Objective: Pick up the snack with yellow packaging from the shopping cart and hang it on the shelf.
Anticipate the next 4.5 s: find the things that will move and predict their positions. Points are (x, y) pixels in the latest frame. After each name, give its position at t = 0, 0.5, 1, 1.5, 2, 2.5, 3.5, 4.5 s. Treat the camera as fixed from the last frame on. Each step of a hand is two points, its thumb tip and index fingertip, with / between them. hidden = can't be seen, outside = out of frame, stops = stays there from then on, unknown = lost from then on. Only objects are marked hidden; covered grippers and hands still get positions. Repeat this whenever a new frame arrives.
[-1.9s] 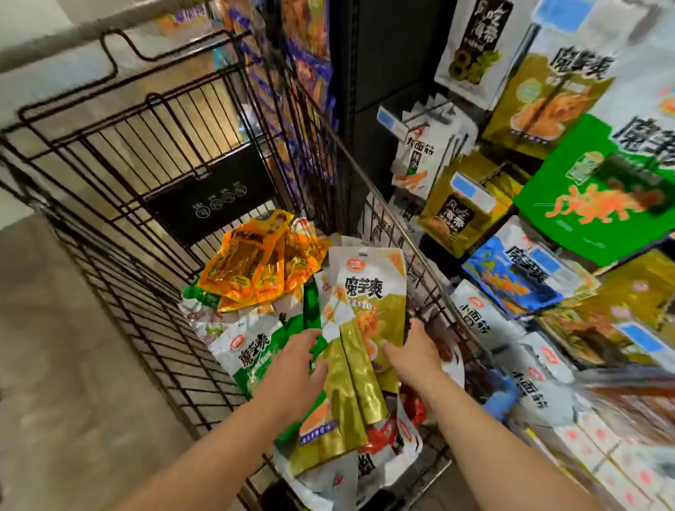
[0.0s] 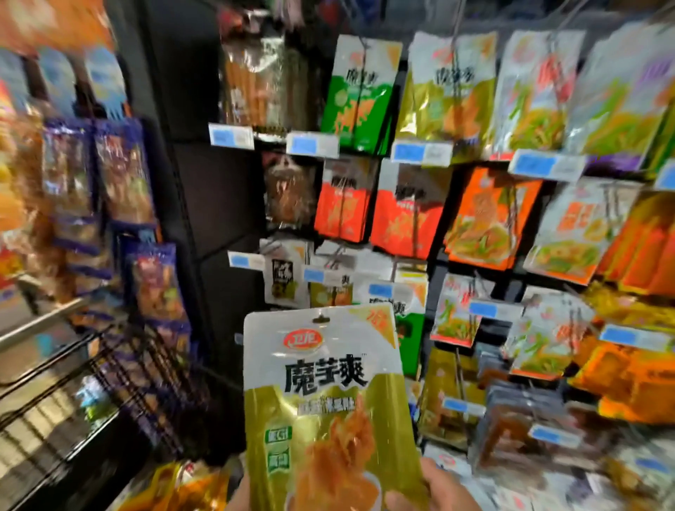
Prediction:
yellow konjac snack pouch: hidden hidden hidden outside (530, 105) (500, 67) (469, 64) (451, 92)

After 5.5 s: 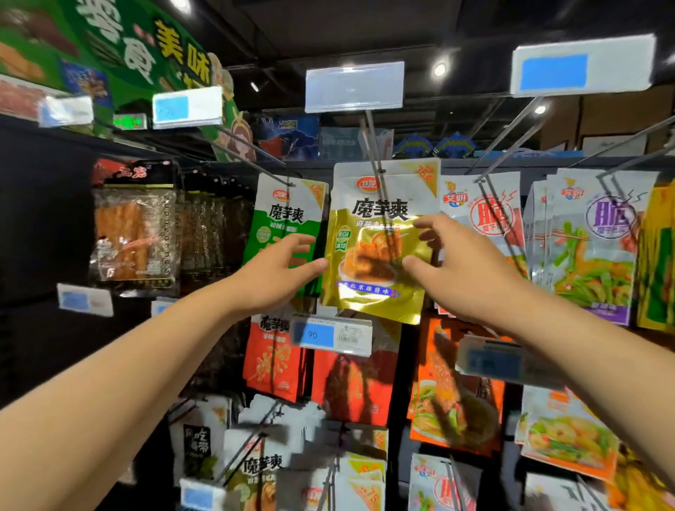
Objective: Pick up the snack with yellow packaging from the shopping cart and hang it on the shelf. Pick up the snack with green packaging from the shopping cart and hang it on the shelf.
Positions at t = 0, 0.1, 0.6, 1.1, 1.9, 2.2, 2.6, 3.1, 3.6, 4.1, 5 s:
left hand: (326, 261)/(316, 234) (302, 274)/(298, 244) outside unknown
right hand: (401, 257)/(413, 222) (396, 272)/(397, 234) outside unknown

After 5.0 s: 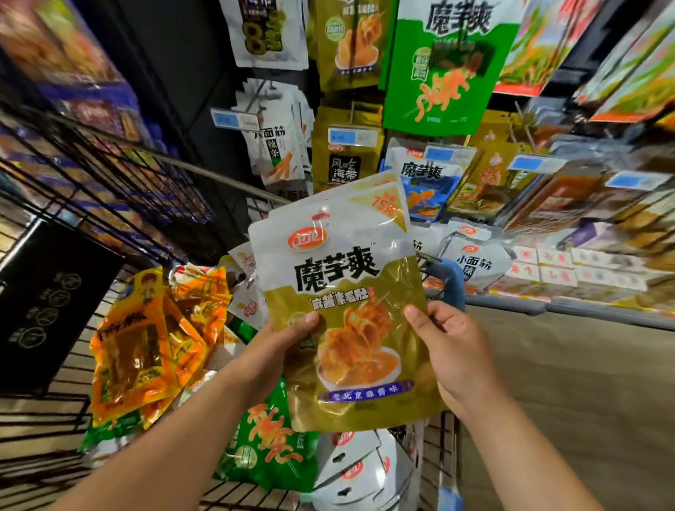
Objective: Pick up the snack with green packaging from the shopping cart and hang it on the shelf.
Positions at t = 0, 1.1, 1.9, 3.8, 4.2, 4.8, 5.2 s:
yellow konjac snack pouch: (346, 311) (331, 302) hidden hidden hidden hidden hidden
yellow konjac snack pouch: (340, 298) (327, 274) outside hidden hidden hidden hidden
left hand: (324, 318)/(324, 321) (299, 320)/(324, 303) unknown
right hand: (406, 308)/(401, 317) (418, 326)/(461, 232) unknown

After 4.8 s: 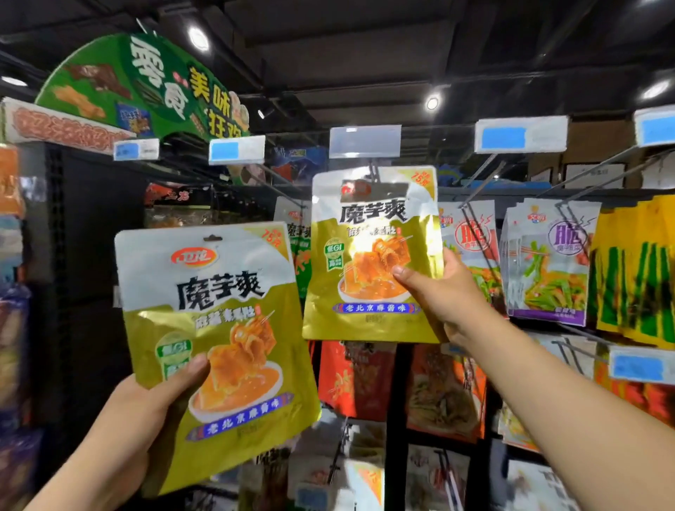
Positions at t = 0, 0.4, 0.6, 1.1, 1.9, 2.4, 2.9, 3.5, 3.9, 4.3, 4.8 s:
yellow konjac snack pouch: hidden (249, 313) (250, 308) (253, 313) (278, 318) (369, 296) (365, 269) (375, 243) (378, 262) (370, 264) (368, 262)

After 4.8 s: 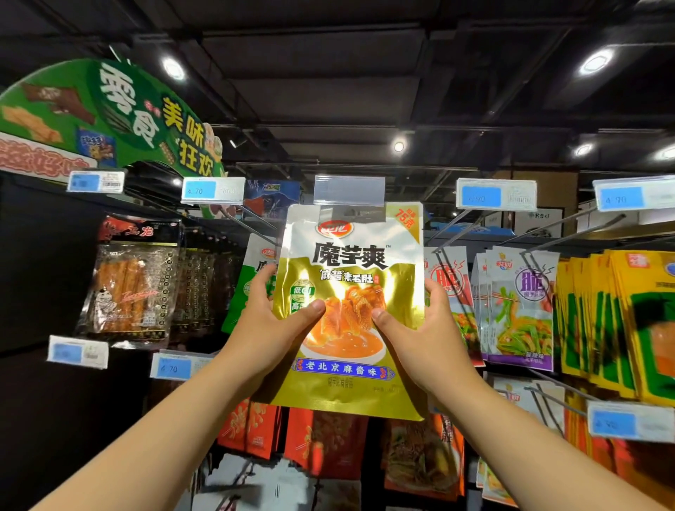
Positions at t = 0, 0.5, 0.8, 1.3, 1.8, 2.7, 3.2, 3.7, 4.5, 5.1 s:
left hand: (325, 301)/(288, 266) (328, 291)/(296, 246) (323, 293)/(293, 252) (336, 292)/(310, 253) (346, 356)/(338, 278) (328, 354)/(322, 279) (308, 368)/(294, 314) outside unknown
right hand: (373, 308)/(410, 273) (378, 301)/(416, 254) (372, 301)/(414, 255) (374, 300)/(408, 265) (364, 354)/(389, 284) (369, 348)/(381, 283) (376, 368)/(376, 327) outside unknown

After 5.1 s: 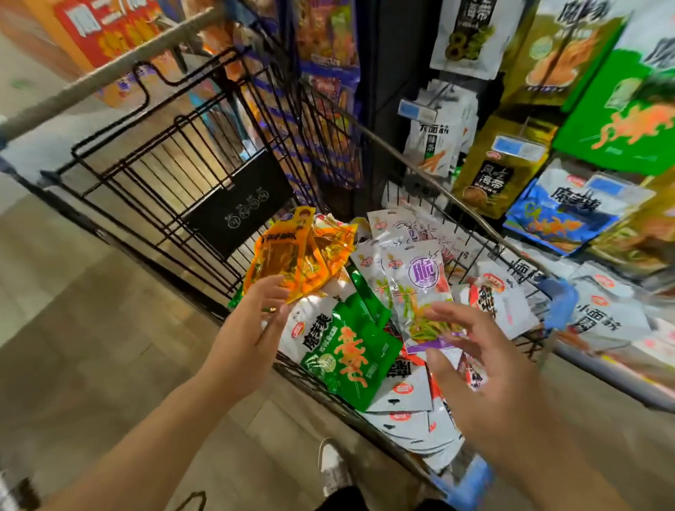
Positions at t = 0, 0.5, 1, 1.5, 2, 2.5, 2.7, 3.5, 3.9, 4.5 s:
bunch of green konjac snack pouches: (340, 345) (340, 345) (340, 345) (340, 345) (341, 352) (368, 354) (388, 338) (393, 324) (401, 325) (418, 264)
left hand: (287, 306)/(286, 278) (312, 290)/(306, 262) (337, 304)/(349, 260) (332, 325)/(357, 286) (344, 321)/(341, 308) (376, 309)/(372, 297) (372, 262)/(350, 234) (386, 308)/(382, 299) (394, 306)/(375, 291) (404, 258)/(401, 228)
right hand: (429, 356)/(429, 313) (404, 354)/(417, 306) (360, 327)/(389, 287) (357, 327)/(377, 292) (371, 349)/(375, 316) (388, 347)/(388, 338) (407, 340)/(411, 338) (411, 317)/(412, 317) (419, 321)/(417, 325) (417, 278)/(445, 261)

